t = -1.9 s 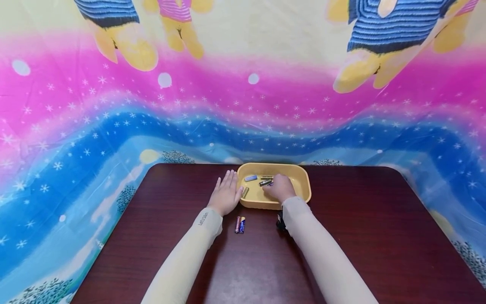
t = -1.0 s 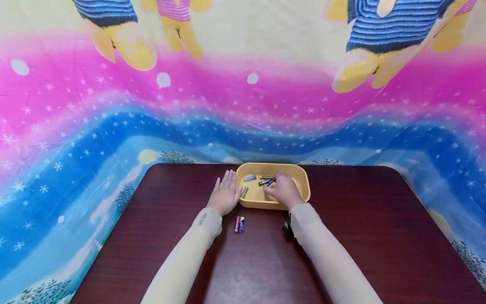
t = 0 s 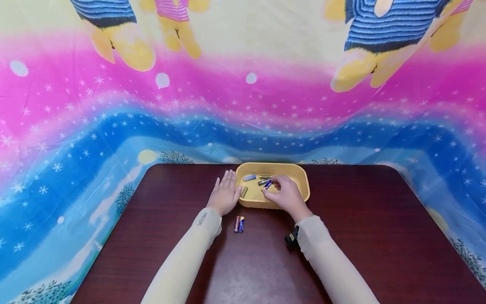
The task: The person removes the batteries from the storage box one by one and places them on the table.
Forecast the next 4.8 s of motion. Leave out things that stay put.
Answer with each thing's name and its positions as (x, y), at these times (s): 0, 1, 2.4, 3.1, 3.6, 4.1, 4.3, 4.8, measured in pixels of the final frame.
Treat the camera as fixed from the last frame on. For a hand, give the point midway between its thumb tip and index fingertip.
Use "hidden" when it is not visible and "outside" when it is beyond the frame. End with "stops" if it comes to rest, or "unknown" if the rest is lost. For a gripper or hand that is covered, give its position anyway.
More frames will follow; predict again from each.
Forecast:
dark blue and yellow battery: (268, 185) (264, 196) (248, 221) stops
right hand: (269, 187) (265, 199) (250, 223) (248, 225) stops

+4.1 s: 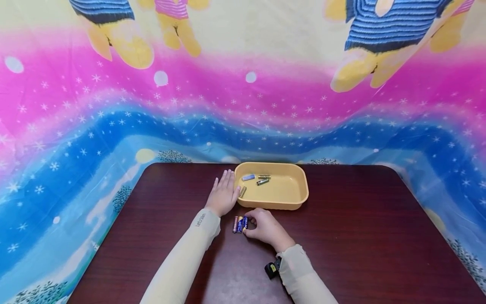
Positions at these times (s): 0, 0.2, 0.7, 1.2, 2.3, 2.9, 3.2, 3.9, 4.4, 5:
right hand: (247, 226) (247, 226) (246, 227) (246, 226) (245, 224) (252, 210) (255, 203) (254, 187) (251, 185) (247, 188)

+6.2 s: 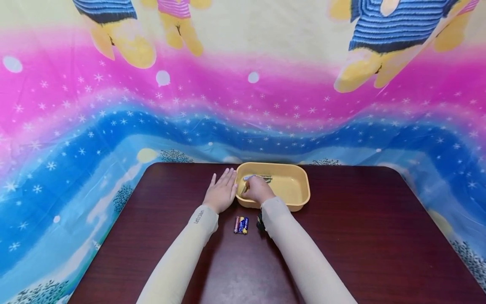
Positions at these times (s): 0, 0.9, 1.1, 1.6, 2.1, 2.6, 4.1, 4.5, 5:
gold battery: (245, 190) (246, 186) (247, 186) (248, 188) (251, 190) (251, 195) (252, 221) stops
right hand: (247, 196) (246, 194) (248, 193) (249, 189) (253, 189) (252, 197) (253, 223) (254, 225) (253, 228)

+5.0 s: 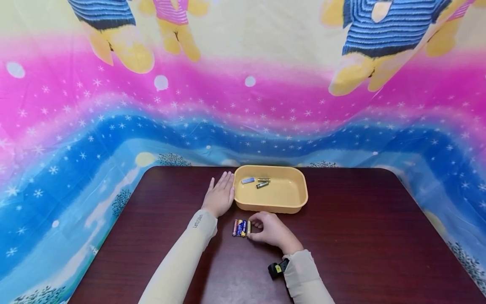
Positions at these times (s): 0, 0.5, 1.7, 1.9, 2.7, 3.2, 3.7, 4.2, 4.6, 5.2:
right hand: (251, 230) (251, 230) (251, 230) (251, 230) (252, 227) (253, 216) (258, 197) (261, 184) stops

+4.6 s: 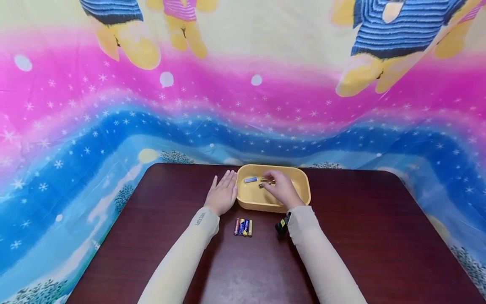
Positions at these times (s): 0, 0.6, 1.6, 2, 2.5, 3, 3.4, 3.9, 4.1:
right hand: (265, 180) (266, 182) (266, 187) (265, 191) (263, 190) (265, 192) (265, 191) (263, 190) (263, 186)

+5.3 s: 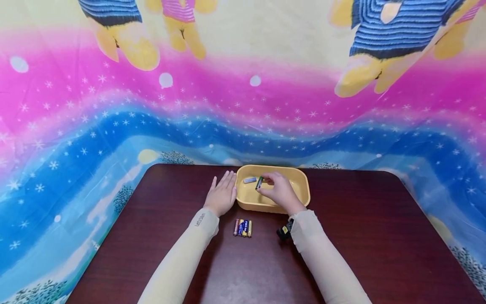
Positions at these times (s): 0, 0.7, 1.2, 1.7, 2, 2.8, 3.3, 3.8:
green and black battery: (259, 183) (260, 187) (259, 199) (257, 210) (257, 215) (256, 225) stops
right hand: (261, 183) (262, 188) (261, 199) (259, 211) (259, 216) (257, 226) stops

